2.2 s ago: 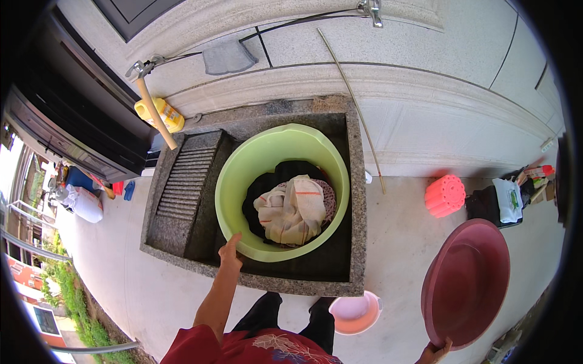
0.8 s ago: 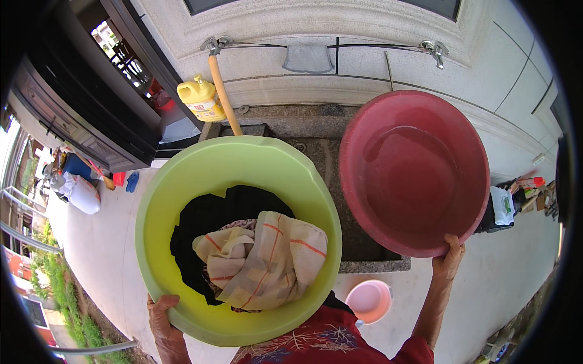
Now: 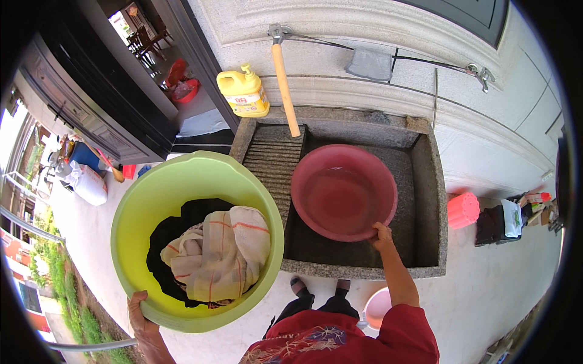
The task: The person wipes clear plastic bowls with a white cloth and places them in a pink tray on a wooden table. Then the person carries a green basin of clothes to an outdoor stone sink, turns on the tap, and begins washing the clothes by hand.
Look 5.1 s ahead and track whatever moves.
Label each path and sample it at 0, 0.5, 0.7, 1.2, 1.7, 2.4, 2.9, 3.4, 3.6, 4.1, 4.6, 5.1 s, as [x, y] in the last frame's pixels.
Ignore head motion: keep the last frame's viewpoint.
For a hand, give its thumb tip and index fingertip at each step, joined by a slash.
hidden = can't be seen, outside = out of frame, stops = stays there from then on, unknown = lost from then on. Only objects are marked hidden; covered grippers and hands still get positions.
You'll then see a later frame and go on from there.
green plastic basin: [198, 241] [191, 214] [187, 207] [212, 190] [227, 185] [220, 198] [205, 205] [209, 204] [205, 205] [198, 211] [193, 212] [202, 209]
metal tap handle: [276, 32] [276, 32] [276, 32] [293, 34] hidden hidden [264, 55] stops
white towel with orange stripes: [219, 254] [219, 254] [219, 254] [219, 254] [219, 254] [219, 254] [213, 217] [384, 145] [347, 175] [306, 192] stops
pink leopard-print garment: [348, 216] [348, 216] [348, 216] [348, 216] [348, 216] [348, 216] [348, 216] [348, 216] [348, 216] [348, 216] [261, 200] [413, 163]
black garment: [173, 232] [173, 232] [173, 232] [173, 232] [173, 232] [173, 232] [173, 232] [173, 232] [173, 232] [173, 232] [164, 205] [274, 182]
left hand: [147, 291]/[145, 277] [141, 250]/[145, 246] [136, 246]/[143, 242] [150, 242]/[154, 237] [164, 236]/[164, 229] [149, 233]/[160, 226] [148, 235]/[157, 229] [150, 238]/[157, 230] [147, 235]/[155, 230] [148, 239]/[154, 235] [143, 242]/[151, 238] [147, 239]/[156, 236]
right hand: [375, 222]/[376, 219] [335, 159]/[343, 141] [283, 74]/[286, 51] [292, 33]/[283, 29] [323, 181]/[324, 172] [322, 215]/[324, 200] [238, 223]/[224, 212] [413, 173]/[415, 154] [364, 180]/[364, 168] [227, 206]/[217, 192] [267, 169]/[242, 160] [413, 125]/[408, 112]

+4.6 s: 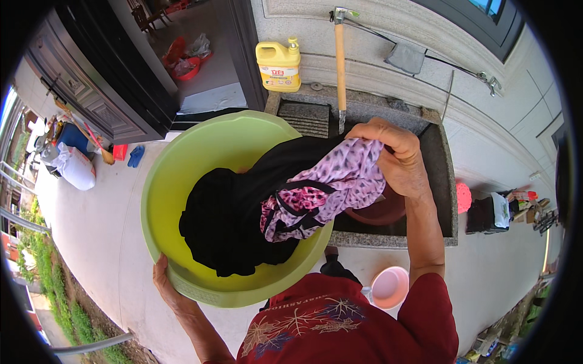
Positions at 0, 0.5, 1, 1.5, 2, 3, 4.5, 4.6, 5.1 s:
green plastic basin: [237, 208] [290, 194] [291, 206] [285, 213] [287, 204] [255, 252] [181, 302] [198, 309] [248, 285]
pink leopard-print garment: [326, 189] [478, 155] [407, 189] [407, 189] hidden hidden hidden hidden hidden
black garment: [237, 207] [358, 168] [298, 195] [361, 163] [390, 181] [414, 195] stops
red garment: hidden [292, 232] [292, 232] [292, 232] [292, 232] [262, 231] [424, 169] stops
beige bra: hidden [269, 198] [269, 198] [269, 198] [269, 198] [222, 206] [434, 165] stops
left hand: [161, 255]/[170, 248] [169, 252]/[180, 246] [174, 253]/[181, 247] [169, 254]/[180, 249] [170, 251]/[180, 245] [187, 260]/[187, 254] [153, 356]/[147, 348] [167, 348]/[159, 343] [218, 305]/[221, 315]
right hand: [375, 151]/[353, 137] [488, 124]/[486, 112] [331, 208]/[309, 171] [385, 153]/[388, 131] [409, 181]/[410, 162] [274, 217]/[248, 205] [359, 223]/[357, 217] [359, 223]/[356, 218] [366, 208]/[365, 201]

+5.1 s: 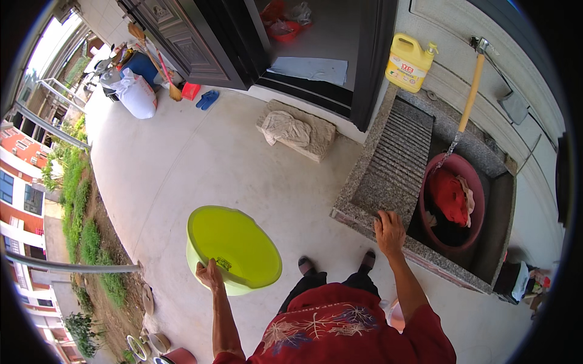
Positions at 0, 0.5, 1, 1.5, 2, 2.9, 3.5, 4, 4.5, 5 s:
green plastic basin: [233, 249] [267, 203] [301, 185] [305, 170] [300, 154] [313, 155] stops
left hand: [212, 258]/[211, 268] [256, 217]/[257, 212] [287, 210]/[289, 208] [283, 194]/[282, 192] [281, 181]/[284, 179] [241, 207]/[243, 198] [272, 234]/[271, 228] [240, 236]/[240, 231] [223, 248]/[223, 243] [234, 254]/[234, 249]
right hand: [380, 220]/[383, 212] [385, 248]/[390, 243] [358, 281]/[366, 272] [332, 310]/[344, 303] [312, 314]/[323, 308] [347, 269]/[355, 262] [360, 232]/[364, 233] [374, 223]/[377, 224] [390, 223]/[394, 223] [397, 229]/[402, 230]

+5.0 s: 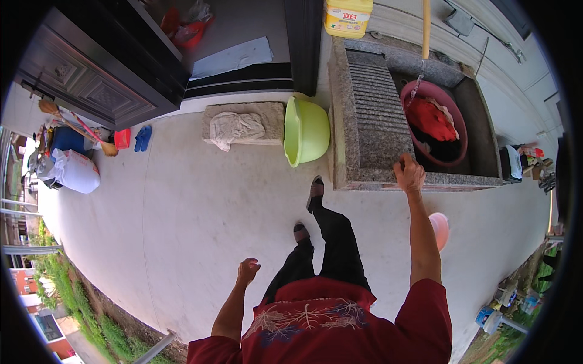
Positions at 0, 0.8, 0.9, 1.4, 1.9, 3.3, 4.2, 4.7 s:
red garment: [430, 119] [430, 119] [430, 119] [430, 119] [430, 119] [430, 119] [432, 129] [467, 113]
left hand: [259, 266]/[256, 262] [262, 266]/[260, 263] [263, 264]/[261, 260] [266, 264]/[264, 261] [258, 250]/[256, 247] [329, 173]/[332, 166] [387, 175]/[384, 173] [354, 149]/[352, 154]
right hand: [399, 164]/[403, 163] [402, 165]/[405, 164] [403, 165]/[406, 163] [403, 167]/[407, 166] [404, 174]/[407, 174] [390, 165]/[391, 140] [409, 202]/[406, 182] [422, 177]/[420, 163]

